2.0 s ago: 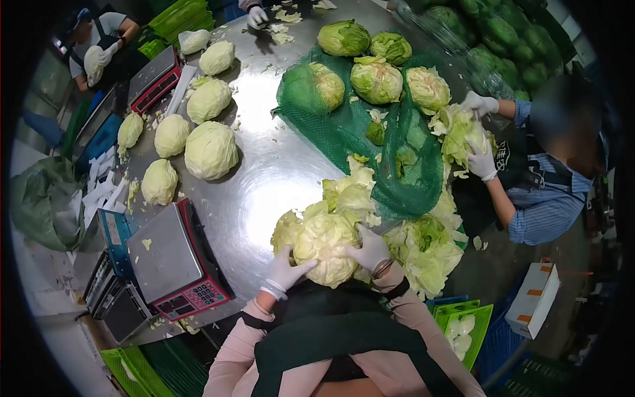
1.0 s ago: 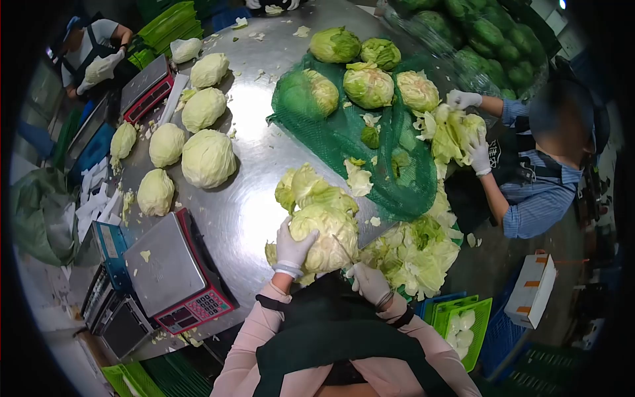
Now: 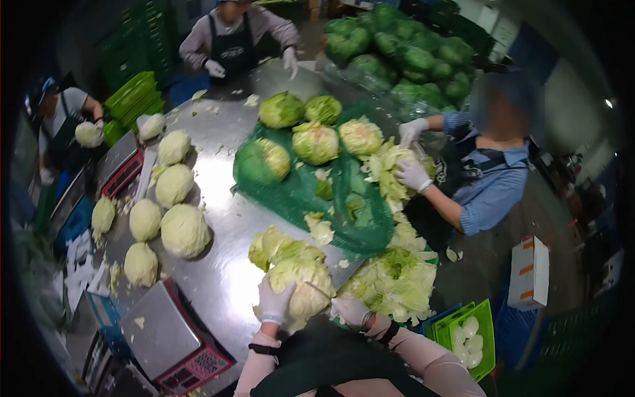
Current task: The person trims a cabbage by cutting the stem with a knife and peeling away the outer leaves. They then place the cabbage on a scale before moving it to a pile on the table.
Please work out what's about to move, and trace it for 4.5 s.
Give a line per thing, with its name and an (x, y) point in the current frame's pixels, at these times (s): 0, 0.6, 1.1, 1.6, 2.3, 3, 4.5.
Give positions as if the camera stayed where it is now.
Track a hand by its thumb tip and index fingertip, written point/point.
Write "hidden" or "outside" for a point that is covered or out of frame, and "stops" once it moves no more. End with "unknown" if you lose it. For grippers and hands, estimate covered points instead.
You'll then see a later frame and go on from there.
pale green cabbage: (301, 288) (302, 284) (303, 283) (303, 283) (300, 286) (289, 286) (289, 293)
kitchen knife: (321, 294) (328, 276) (344, 260) (361, 242) (341, 255) (321, 267) (341, 263)
left hand: (293, 284)/(270, 273) (291, 281)/(271, 273) (294, 280)/(275, 273) (293, 283)/(275, 271) (285, 291)/(264, 283) (287, 285)/(264, 265) (282, 298)/(256, 283)
right hand: (333, 301)/(333, 313) (336, 283)/(342, 282) (339, 270)/(341, 272) (351, 266)/(352, 258) (328, 245)/(334, 234) (328, 280)/(323, 284) (333, 279)/(334, 280)

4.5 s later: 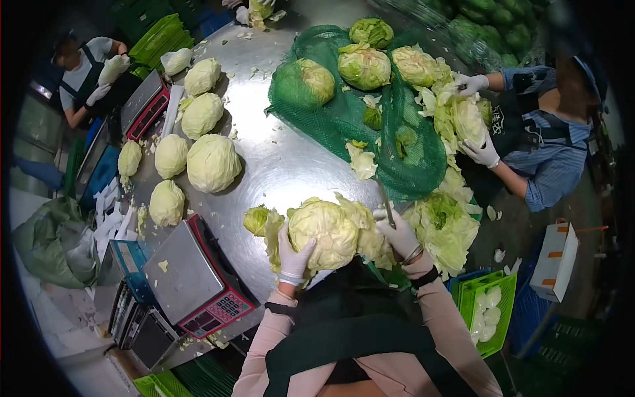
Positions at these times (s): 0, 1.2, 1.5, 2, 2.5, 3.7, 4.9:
pale green cabbage: (323, 234) (340, 237) (336, 229) (335, 229) (336, 226) (338, 226) (343, 217)
kitchen knife: (386, 205) (346, 184) (351, 200) (358, 229) (358, 225) (361, 218) (354, 156)
left hand: (315, 240)/(288, 221) (332, 248)/(308, 214) (330, 229)/(307, 202) (331, 229)/(307, 204) (332, 223)/(312, 202) (333, 219)/(316, 204) (335, 236)/(313, 199)
right hand: (375, 224)/(376, 223) (351, 200)/(355, 201) (372, 230)/(374, 234) (371, 235)/(377, 257) (371, 232)/(378, 231) (371, 227)/(377, 219) (349, 186)/(352, 185)

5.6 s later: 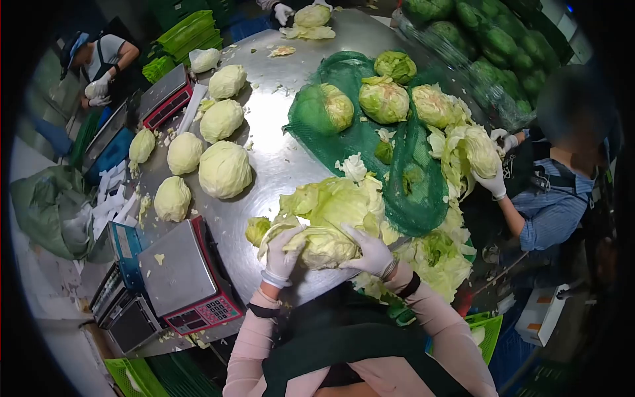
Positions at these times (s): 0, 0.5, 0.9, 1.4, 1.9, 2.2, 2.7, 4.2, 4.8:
pale green cabbage: (323, 245) (325, 241) (309, 264) (314, 268) (314, 277) (318, 278) (302, 245) (325, 238) (323, 239)
kitchen knife: (354, 213) (347, 231) (326, 244) (360, 226) (389, 210) (402, 212) (416, 215) hidden (344, 208)
left hand: (303, 242)/(302, 229) (302, 208)/(305, 207) (310, 279)/(279, 254) (320, 276)/(289, 248) (288, 282)/(279, 271) (302, 280)/(302, 269) (304, 270)/(275, 240) (327, 260)/(311, 225) (319, 263)/(308, 225)
right hand: (343, 264)/(345, 224) (354, 255)/(345, 225) (336, 259)/(333, 246) (333, 278)/(336, 249) (383, 227)/(380, 238) (393, 223)/(389, 233) (406, 229)/(414, 213) (375, 228)/(379, 229) (347, 229)/(349, 210)

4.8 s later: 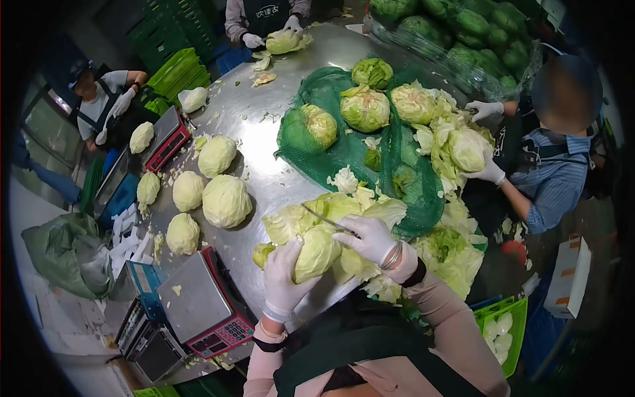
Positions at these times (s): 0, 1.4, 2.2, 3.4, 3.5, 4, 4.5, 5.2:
pale green cabbage: (315, 253) (298, 274) (323, 280) (288, 274) (289, 274) (278, 282) (308, 274) (308, 266)
kitchen knife: (329, 221) (349, 230) (388, 183) (306, 245) (309, 243) (328, 253) (330, 242) hidden
left hand: (316, 276)/(298, 242) (287, 270)/(306, 257) (290, 280)/(306, 255) (282, 273)/(290, 258) (266, 277)/(283, 256) (263, 285)/(285, 260) (281, 302)/(258, 247) (288, 280)/(295, 260)
right hand: (334, 241)/(336, 223) (353, 253)/(338, 241) (374, 212)/(374, 208) (309, 268)/(311, 257) (308, 268)/(311, 259) (322, 262)/(313, 264) (354, 261)/(327, 273) (329, 285)/(333, 259)

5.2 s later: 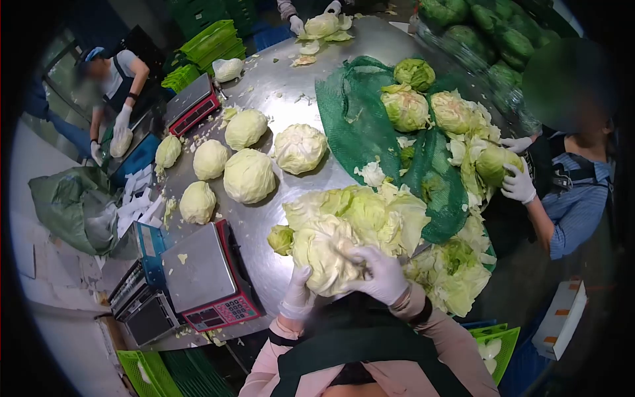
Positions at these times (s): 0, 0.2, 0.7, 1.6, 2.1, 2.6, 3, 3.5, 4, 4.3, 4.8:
pale green cabbage: (326, 256) (329, 258) (332, 263) (305, 264) (324, 254) (198, 236) (182, 264) (181, 266) (184, 260) (166, 226) (166, 176)
kitchen knife: hidden hidden hidden (374, 235) (349, 232) (322, 250) (305, 267) (277, 285) (261, 243) (278, 177) (248, 167)
large pale green cabbage: (249, 176) (249, 176) (249, 176) (249, 176) (249, 176) (249, 176) (249, 176) (249, 176) (249, 176) (249, 176) (225, 171)
left hand: (306, 268)/(314, 248) (309, 269)/(315, 249) (305, 275)/(321, 255) (299, 293)/(290, 252) (283, 286)/(258, 255) (178, 249)/(183, 240) (157, 282)/(161, 277) (155, 281)/(165, 276) (168, 261)/(174, 251) (150, 229)/(158, 224) (153, 179)/(160, 178)
right hand: (347, 279)/(356, 253) (349, 262)/(358, 252) (347, 276)/(343, 265) (375, 251)/(364, 233) (348, 266)/(334, 257) (318, 258)/(306, 261) (300, 286)/(298, 283) (287, 309)/(283, 302) (254, 256)/(254, 251) (265, 198)/(274, 189) (233, 184)/(245, 174)

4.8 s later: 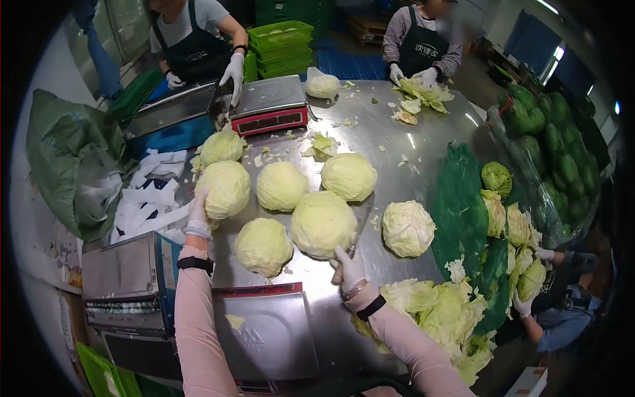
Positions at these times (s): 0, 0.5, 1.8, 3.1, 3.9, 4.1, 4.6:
kitchen knife: (357, 233) (341, 207) (396, 233) (450, 307) outside (471, 392) (512, 249)
large pale green cabbage: (323, 225) (292, 186) (349, 242) (227, 166) stops
pile of loose cabbage leaves: (429, 313) (429, 313) (429, 313) (481, 347) (468, 364) stops
left hand: (205, 189)/(210, 188) (199, 195)/(202, 199) (339, 229)/(340, 223) (214, 181)/(216, 178) (408, 344)/(411, 335) (450, 392)/(452, 384) (463, 296)/(458, 292)
right hand: (335, 249)/(345, 237) (331, 232)/(337, 214) (378, 247)/(377, 241) (449, 325)/(458, 312) (442, 394)/(443, 395) (459, 391)/(461, 389) (502, 265)/(502, 257)

